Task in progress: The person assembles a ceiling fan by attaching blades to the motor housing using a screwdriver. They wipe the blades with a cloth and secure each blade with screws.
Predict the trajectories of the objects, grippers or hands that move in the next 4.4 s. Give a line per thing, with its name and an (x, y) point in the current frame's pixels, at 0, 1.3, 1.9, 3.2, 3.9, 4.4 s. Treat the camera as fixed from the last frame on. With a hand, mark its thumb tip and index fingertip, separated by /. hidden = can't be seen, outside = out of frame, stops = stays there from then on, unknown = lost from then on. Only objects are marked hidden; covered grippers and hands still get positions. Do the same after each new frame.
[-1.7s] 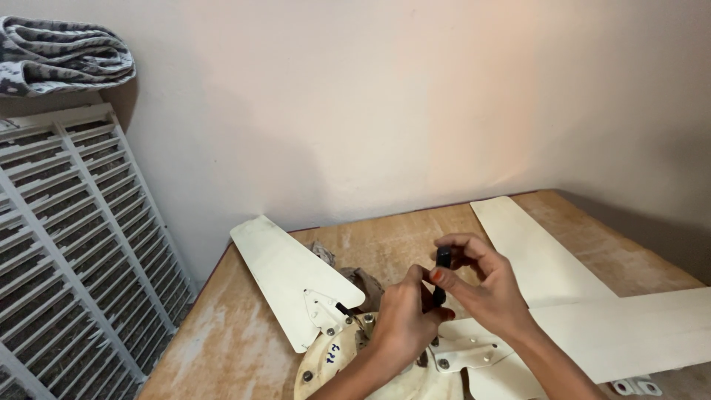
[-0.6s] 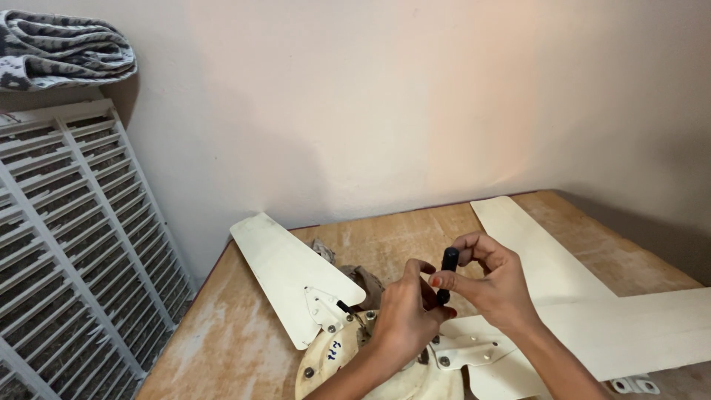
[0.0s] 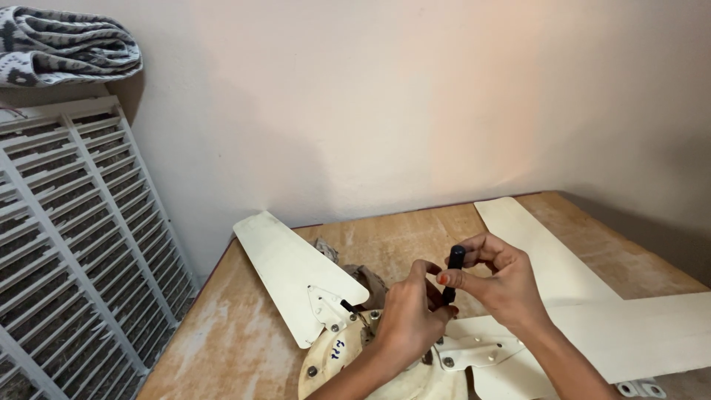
right hand: (442, 275)/(452, 253) (445, 275)/(445, 250) (437, 276)/(434, 254) (435, 274)/(439, 254) stops

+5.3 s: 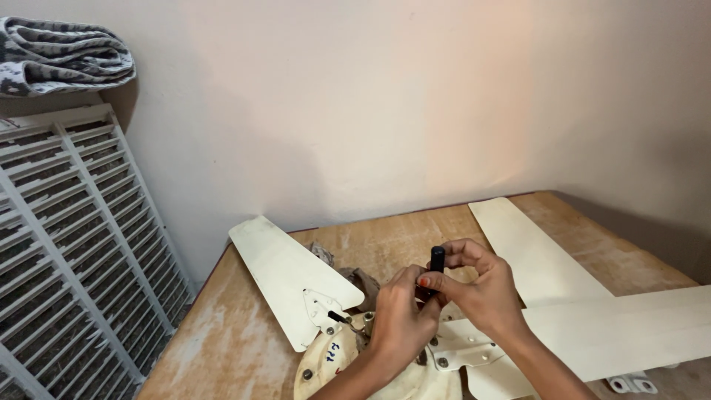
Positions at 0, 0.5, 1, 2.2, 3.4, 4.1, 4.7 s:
left hand: (440, 297)/(429, 286) (444, 298)/(433, 289) (437, 297)/(434, 285) (430, 300)/(435, 281) (425, 301)/(430, 296) (432, 299)/(440, 297) (440, 300)/(433, 295)
right hand: (424, 277)/(435, 256) (442, 268)/(432, 250) (433, 277)/(435, 254) (433, 271)/(425, 250) (425, 273)/(428, 259) (443, 274)/(434, 255) (436, 277)/(431, 256)

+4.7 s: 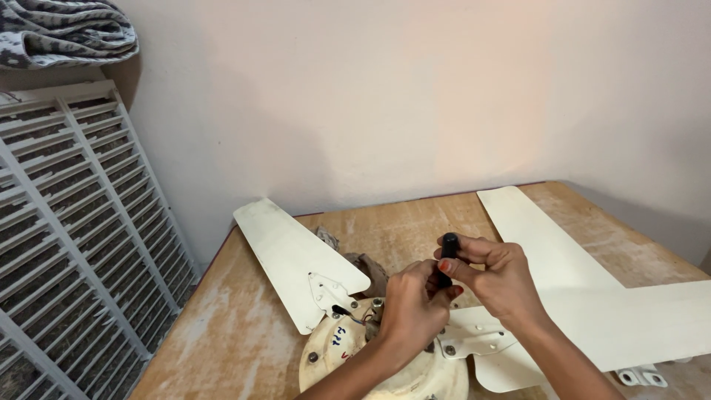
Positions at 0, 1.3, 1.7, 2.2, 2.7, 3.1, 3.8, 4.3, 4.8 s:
left hand: (450, 289)/(443, 284) (451, 290)/(448, 283) (447, 285)/(452, 281) (439, 285)/(446, 278) (444, 285)/(446, 280) (445, 278)/(444, 275) (448, 281)/(444, 279) (449, 284)/(443, 274) (446, 283)/(443, 262)

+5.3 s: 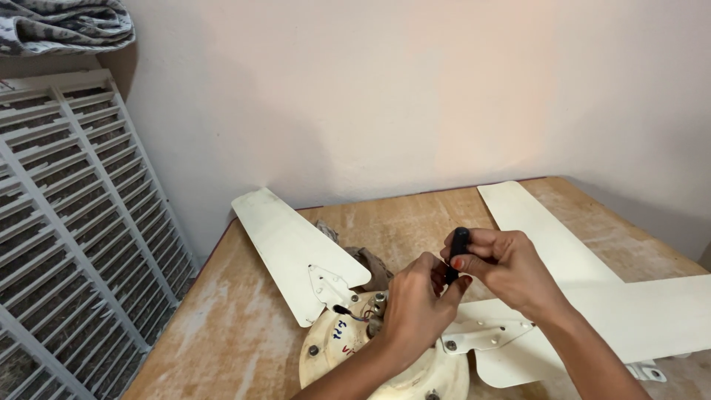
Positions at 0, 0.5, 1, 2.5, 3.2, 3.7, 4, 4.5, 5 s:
left hand: (463, 281)/(442, 278) (447, 283)/(444, 280) (440, 282)/(449, 279) (437, 284)/(443, 276) (455, 282)/(441, 281) (445, 280)/(441, 273) (437, 284)/(438, 279) (438, 296)/(437, 274) (435, 291)/(437, 283)
right hand: (456, 262)/(445, 249) (451, 258)/(447, 246) (448, 258)/(453, 243) (441, 262)/(444, 243) (453, 257)/(449, 237) (440, 262)/(444, 240) (445, 261)/(433, 223) (443, 264)/(434, 244) (439, 257)/(449, 244)

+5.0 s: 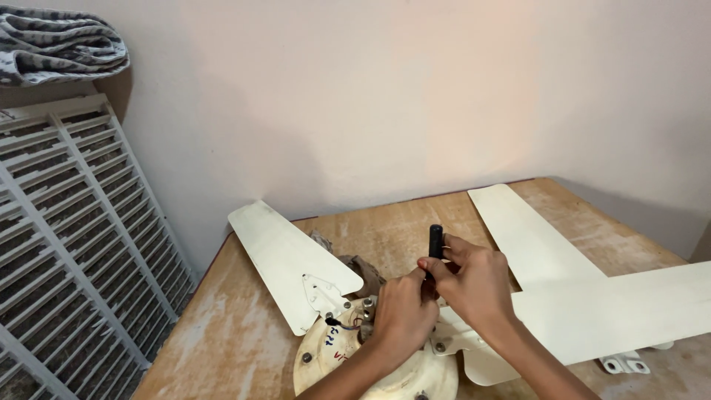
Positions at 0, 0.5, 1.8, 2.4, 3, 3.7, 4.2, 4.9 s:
black-handled screwdriver: (433, 266) (430, 267) (483, 249) (517, 232) (509, 234) (463, 260) (428, 296) (402, 301)
cream ceiling fan with two blades: (375, 343) (375, 345) (377, 345) (374, 349) (370, 348) (366, 376) (374, 349) (364, 349)
left hand: (423, 295)/(426, 286) (428, 281)/(430, 282) (464, 307)/(443, 298) (498, 364)/(477, 324) (483, 336)/(481, 331) (400, 357)/(409, 349) (298, 297)/(297, 289) (333, 342)/(338, 314)
right hand: (426, 261)/(435, 248) (427, 265)/(431, 245) (485, 214)/(475, 205) (500, 210)/(498, 205) (491, 219)/(495, 210) (434, 252)/(440, 239) (390, 292)/(398, 285) (375, 306)/(373, 278)

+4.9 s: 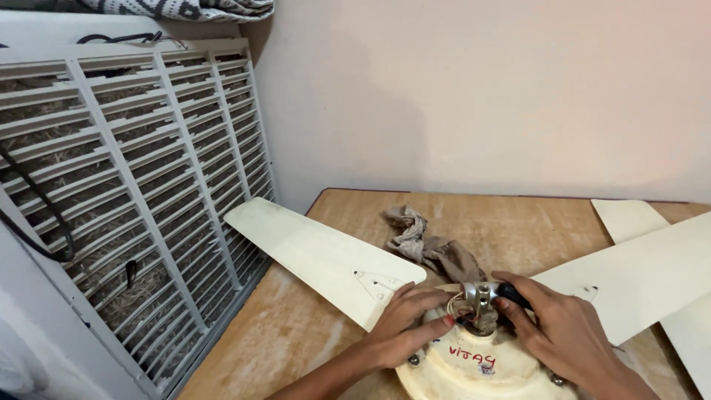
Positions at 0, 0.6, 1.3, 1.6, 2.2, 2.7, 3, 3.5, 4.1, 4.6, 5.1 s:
black-handled screwdriver: (531, 306) (535, 314) (565, 312) (571, 316) (590, 311) (632, 317) (629, 316) (627, 309) (585, 306) (561, 320) (578, 318)
cream ceiling fan with two blades: (478, 341) (476, 342) (509, 360) (524, 369) (517, 368) (508, 362) (511, 362) (517, 361) (527, 368) (526, 365) (539, 364)
left hand: (450, 324)/(450, 297) (452, 325)/(443, 308) (481, 347)/(472, 337) (501, 370)/(487, 348) (472, 346)/(473, 343) (433, 289)/(419, 283) (432, 294)/(414, 289) (434, 302)/(417, 290) (418, 294)/(401, 280) (419, 294)/(404, 280) (430, 299)/(419, 290)
right hand: (498, 302)/(498, 273) (499, 306)/(499, 286) (524, 303)/(528, 305) (527, 303)/(537, 317) (546, 294)/(549, 303) (586, 301)/(595, 297) (585, 301)/(593, 296) (585, 300)/(595, 294) (517, 289)/(520, 282) (509, 312)/(518, 306) (529, 310)/(541, 300)

